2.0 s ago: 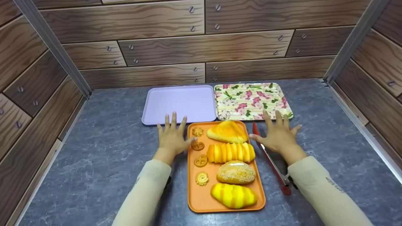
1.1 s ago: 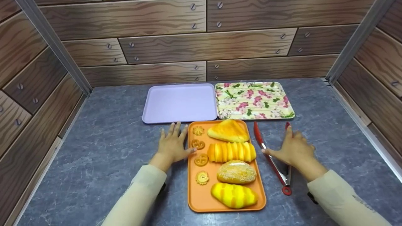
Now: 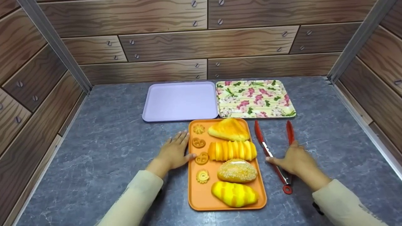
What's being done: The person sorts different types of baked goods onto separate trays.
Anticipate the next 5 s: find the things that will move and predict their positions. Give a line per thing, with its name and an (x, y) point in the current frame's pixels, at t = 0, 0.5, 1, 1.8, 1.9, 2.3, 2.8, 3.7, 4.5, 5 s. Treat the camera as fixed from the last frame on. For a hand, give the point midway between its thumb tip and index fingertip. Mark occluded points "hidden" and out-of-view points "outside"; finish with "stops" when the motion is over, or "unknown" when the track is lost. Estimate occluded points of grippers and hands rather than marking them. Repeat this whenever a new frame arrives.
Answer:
red-tipped metal tongs: (276, 156) (276, 156) (284, 144) (287, 131) (286, 131) (279, 130) (268, 132) (261, 133) stops
right hand: (285, 153) (285, 152) (291, 142) (293, 132) (292, 133) (282, 133) (272, 137) (264, 135) stops

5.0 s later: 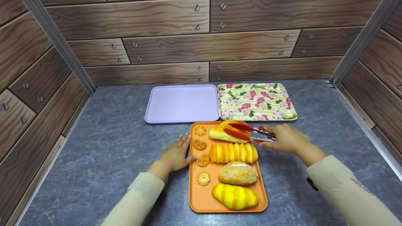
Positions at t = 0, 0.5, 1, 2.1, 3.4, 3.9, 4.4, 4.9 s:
red-tipped metal tongs: (260, 134) (264, 122) (272, 112) (280, 104) (287, 106) (289, 105) (285, 106) (280, 116)
triangular golden pastry: (229, 131) (232, 115) (244, 101) (264, 95) (272, 95) stops
right hand: (263, 139) (267, 127) (276, 116) (286, 110) (290, 112) (294, 108) (291, 110) (286, 119)

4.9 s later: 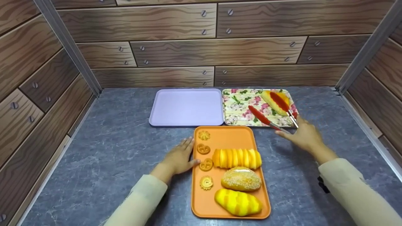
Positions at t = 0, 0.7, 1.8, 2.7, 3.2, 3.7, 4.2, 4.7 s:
red-tipped metal tongs: (285, 122) (279, 142) (276, 155) (276, 157) (287, 144) (300, 128) (305, 122) (307, 121)
long ridged orange loaf: (237, 158) (237, 158) (237, 158) (237, 157) (250, 141) (266, 123) (273, 117) (276, 116)
right hand: (291, 125) (284, 145) (281, 156) (282, 158) (294, 146) (308, 132) (313, 126) (314, 125)

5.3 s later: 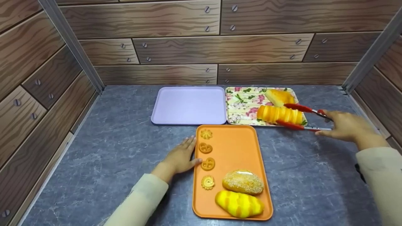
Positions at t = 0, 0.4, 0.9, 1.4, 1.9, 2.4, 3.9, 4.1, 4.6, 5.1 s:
red-tipped metal tongs: (314, 121) (315, 120) (315, 120) (304, 125) (294, 138) (289, 153) (279, 179) (279, 178) (280, 156) (276, 134)
oval sesame bun: (243, 182) (243, 182) (243, 182) (243, 182) (243, 182) (243, 182) (243, 182) (243, 180) (242, 150) (244, 126)
right hand: (320, 125) (321, 124) (321, 125) (309, 129) (295, 143) (295, 154) (288, 180) (289, 178) (288, 158) (284, 139)

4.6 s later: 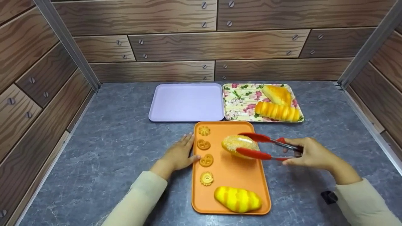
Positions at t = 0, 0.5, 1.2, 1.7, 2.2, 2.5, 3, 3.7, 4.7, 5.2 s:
red-tipped metal tongs: (278, 151) (273, 130) (271, 104) (269, 99) (265, 100) (261, 101) (259, 104) (262, 103) (259, 106) (260, 119)
oval sesame bun: (240, 146) (242, 122) (246, 92) (249, 86) (250, 87) (247, 89) (247, 93) stops
right hand: (285, 153) (282, 134) (277, 109) (272, 105) (269, 106) (266, 107) (265, 110) (267, 109) (265, 110) (265, 121)

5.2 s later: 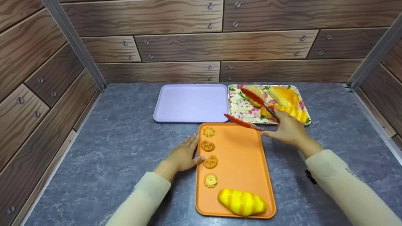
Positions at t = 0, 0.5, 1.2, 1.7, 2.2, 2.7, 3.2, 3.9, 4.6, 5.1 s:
red-tipped metal tongs: (266, 121) (262, 137) (269, 166) (273, 184) (274, 188) (274, 189) (273, 178) (264, 138) (262, 119) (263, 119)
yellow striped croissant: (242, 202) (242, 202) (242, 202) (242, 202) (242, 202) (241, 202) (239, 189) (232, 132) (240, 107) (244, 107)
right hand: (271, 123) (267, 142) (276, 165) (280, 182) (282, 189) (281, 189) (282, 179) (273, 142) (272, 125) (272, 123)

